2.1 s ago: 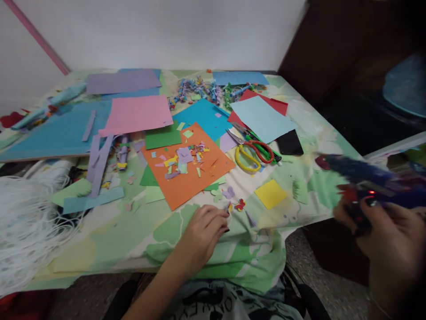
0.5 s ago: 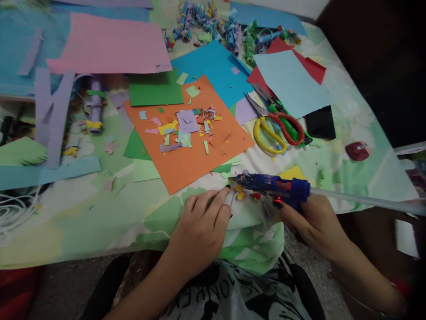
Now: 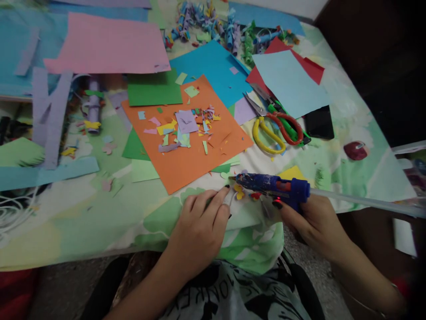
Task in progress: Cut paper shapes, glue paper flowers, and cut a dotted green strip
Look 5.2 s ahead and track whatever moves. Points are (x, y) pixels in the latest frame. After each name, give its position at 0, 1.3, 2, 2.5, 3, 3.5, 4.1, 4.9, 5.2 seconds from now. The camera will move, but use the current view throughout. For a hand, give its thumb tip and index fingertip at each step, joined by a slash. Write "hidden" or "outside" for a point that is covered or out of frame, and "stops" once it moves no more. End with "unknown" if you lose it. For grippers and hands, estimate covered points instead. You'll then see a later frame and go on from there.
blue hot glue gun: (281, 188) (279, 193) (276, 191) (296, 194) (339, 180) (371, 170) stops
white string with paper cutouts: (242, 195) (241, 196) (241, 195) (242, 194) (245, 194) (252, 196) (255, 199) (255, 202) (263, 213)
small purple paper flower cutout: (244, 177) (244, 177) (244, 177) (244, 177) (244, 177) (244, 177) (245, 177) (243, 146) (243, 146)
left hand: (224, 214)/(225, 212) (222, 214)/(225, 212) (222, 214)/(225, 213) (222, 214)/(226, 213) (220, 214)/(225, 214) (226, 204)/(230, 209) (241, 218)/(248, 221) (241, 222)/(248, 226) (248, 217)/(255, 222)
right hand: (278, 205)/(282, 214) (278, 209)/(275, 209) (274, 207)/(273, 209) (288, 214)/(283, 206) unknown

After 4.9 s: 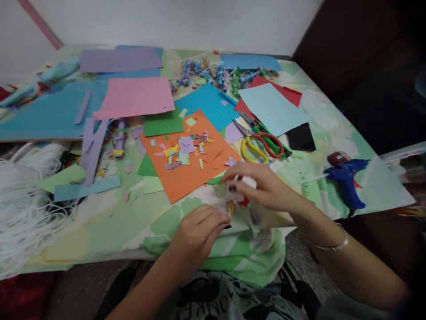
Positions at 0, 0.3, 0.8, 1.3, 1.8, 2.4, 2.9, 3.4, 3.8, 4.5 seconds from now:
white string with paper cutouts: (235, 204) (240, 213) (228, 191) (227, 189) (228, 186) (228, 184) (232, 184) (231, 185) (236, 185) (235, 185)
small purple paper flower cutout: (231, 162) (231, 162) (231, 162) (231, 162) (231, 162) (231, 162) (231, 162) (231, 162) (231, 162) (223, 169)
left hand: (225, 222)/(232, 225) (229, 216)/(234, 220) (213, 193)/(218, 192) (214, 192)/(219, 190) (214, 193)/(219, 192) (213, 200)/(218, 196) (212, 200)/(218, 194) (212, 200)/(217, 195) (209, 198)/(218, 195) (208, 198)/(218, 195)
right hand: (233, 184)/(223, 179) (243, 221)/(236, 216) (240, 189)/(235, 187) (238, 188)/(238, 190) (236, 184)/(241, 188) (236, 185)/(241, 187) (236, 194)/(225, 189) (236, 194)/(226, 189) (249, 170)/(239, 167) (227, 167)/(226, 167)

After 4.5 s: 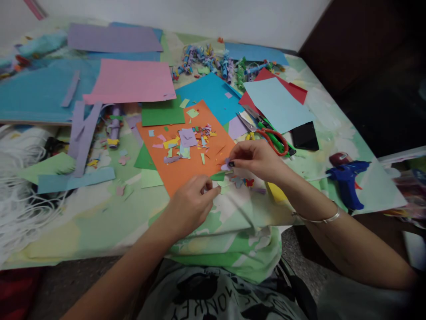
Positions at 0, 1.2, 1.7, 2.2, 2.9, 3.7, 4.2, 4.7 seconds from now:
white string with paper cutouts: (238, 182) (227, 186) (227, 186) (226, 186) (239, 183) (215, 127) (218, 133) (212, 136)
small purple paper flower cutout: (226, 165) (222, 188) (222, 188) (221, 187) (232, 177) (212, 114) (215, 123) (212, 131)
left hand: (211, 195)/(221, 191) (210, 195)/(220, 191) (211, 195)/(220, 191) (210, 195)/(219, 192) (209, 181)/(214, 176) (213, 113)/(208, 121) (211, 126)/(212, 127) (205, 135)/(210, 135)
right hand: (231, 163)/(230, 163) (228, 182)/(224, 184) (227, 182)/(224, 184) (229, 182)/(224, 181) (232, 175)/(234, 165) (218, 114)/(223, 114) (226, 124)/(229, 118) (217, 130)/(224, 124)

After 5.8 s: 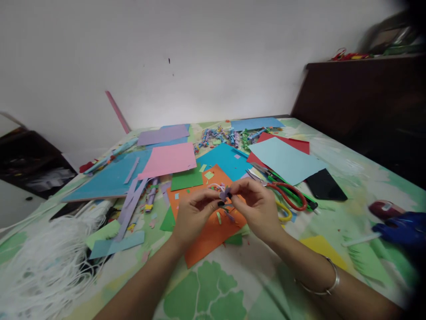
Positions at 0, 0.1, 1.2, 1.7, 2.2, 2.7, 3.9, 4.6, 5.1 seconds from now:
white string with paper cutouts: (226, 204) (226, 206) (224, 211) (223, 211) (225, 211) (228, 216) (226, 214) (227, 215) (221, 208)
small purple paper flower cutout: (224, 195) (224, 196) (223, 198) (223, 198) (225, 200) (227, 205) (227, 205) (227, 210) (221, 197)
left hand: (224, 201)/(226, 199) (225, 201)/(226, 200) (222, 202)/(221, 202) (223, 201)/(222, 201) (225, 200)/(223, 203) (228, 202)/(225, 206) (227, 204)/(224, 198) (227, 206)/(226, 199) (220, 196)/(216, 198)
right hand: (232, 197)/(233, 195) (233, 198)/(231, 196) (227, 200)/(232, 191) (227, 201)/(229, 193) (226, 203)/(230, 194) (226, 208)/(231, 195) (225, 207)/(233, 195) (223, 210)/(233, 202) (223, 198)/(229, 193)

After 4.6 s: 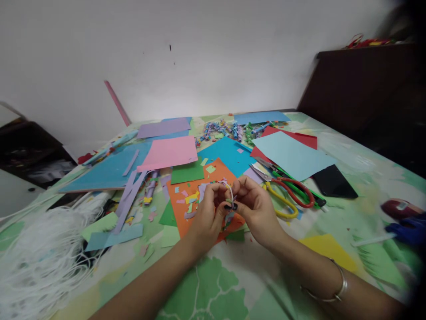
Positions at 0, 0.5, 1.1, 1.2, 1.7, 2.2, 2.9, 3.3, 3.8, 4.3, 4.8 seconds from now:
white string with paper cutouts: (230, 210) (224, 202) (223, 205) (223, 205) (223, 206) (223, 206) (222, 203) (224, 202) (226, 203) (225, 203) (227, 196)
small purple paper flower cutout: (230, 204) (224, 190) (225, 190) (225, 191) (226, 192) (226, 196) (222, 194) (223, 190) (223, 190) (223, 191) hidden
left hand: (231, 200)/(229, 193) (222, 189)/(218, 192) (226, 191)/(222, 194) (226, 191)/(222, 194) (227, 192)/(224, 194) (228, 194)/(224, 196) (230, 197)/(221, 194) (223, 193)/(222, 192) (224, 193)/(225, 193) (225, 195)/(227, 193) (226, 200)/(228, 197)
right hand: (226, 204)/(237, 196) (226, 191)/(232, 187) (227, 192)/(227, 188) (226, 193)/(227, 189) (228, 191)/(227, 191) (228, 192)/(226, 195) (230, 196)/(224, 197) (233, 192)/(227, 195) (231, 192)/(228, 197) (232, 193)/(228, 198) (228, 188)/(228, 194)

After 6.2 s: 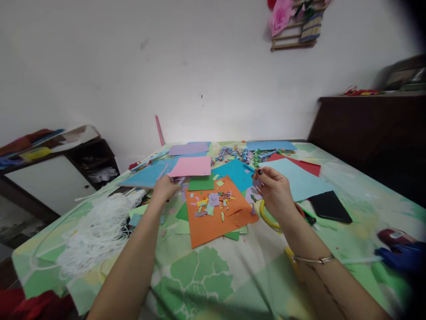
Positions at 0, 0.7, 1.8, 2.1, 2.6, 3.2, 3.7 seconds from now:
white string with paper cutouts: (255, 191) (243, 195) (236, 223) (237, 222) (256, 180) (241, 192) (240, 200)
decorated purple paper tube: (178, 184) (229, 187) (232, 233) (232, 224) (216, 187) (223, 182) (219, 193)
left hand: (181, 183)/(176, 182) (227, 198)/(219, 191) (222, 201)/(231, 188) (224, 193)/(224, 187) (222, 168)/(222, 161) (228, 186)/(230, 171) (230, 187)/(234, 182)
right hand: (257, 173)/(259, 172) (242, 180)/(242, 178) (236, 205)/(235, 205) (235, 198)/(235, 198) (252, 162)/(251, 158) (242, 169)/(237, 173) (240, 177)/(236, 179)

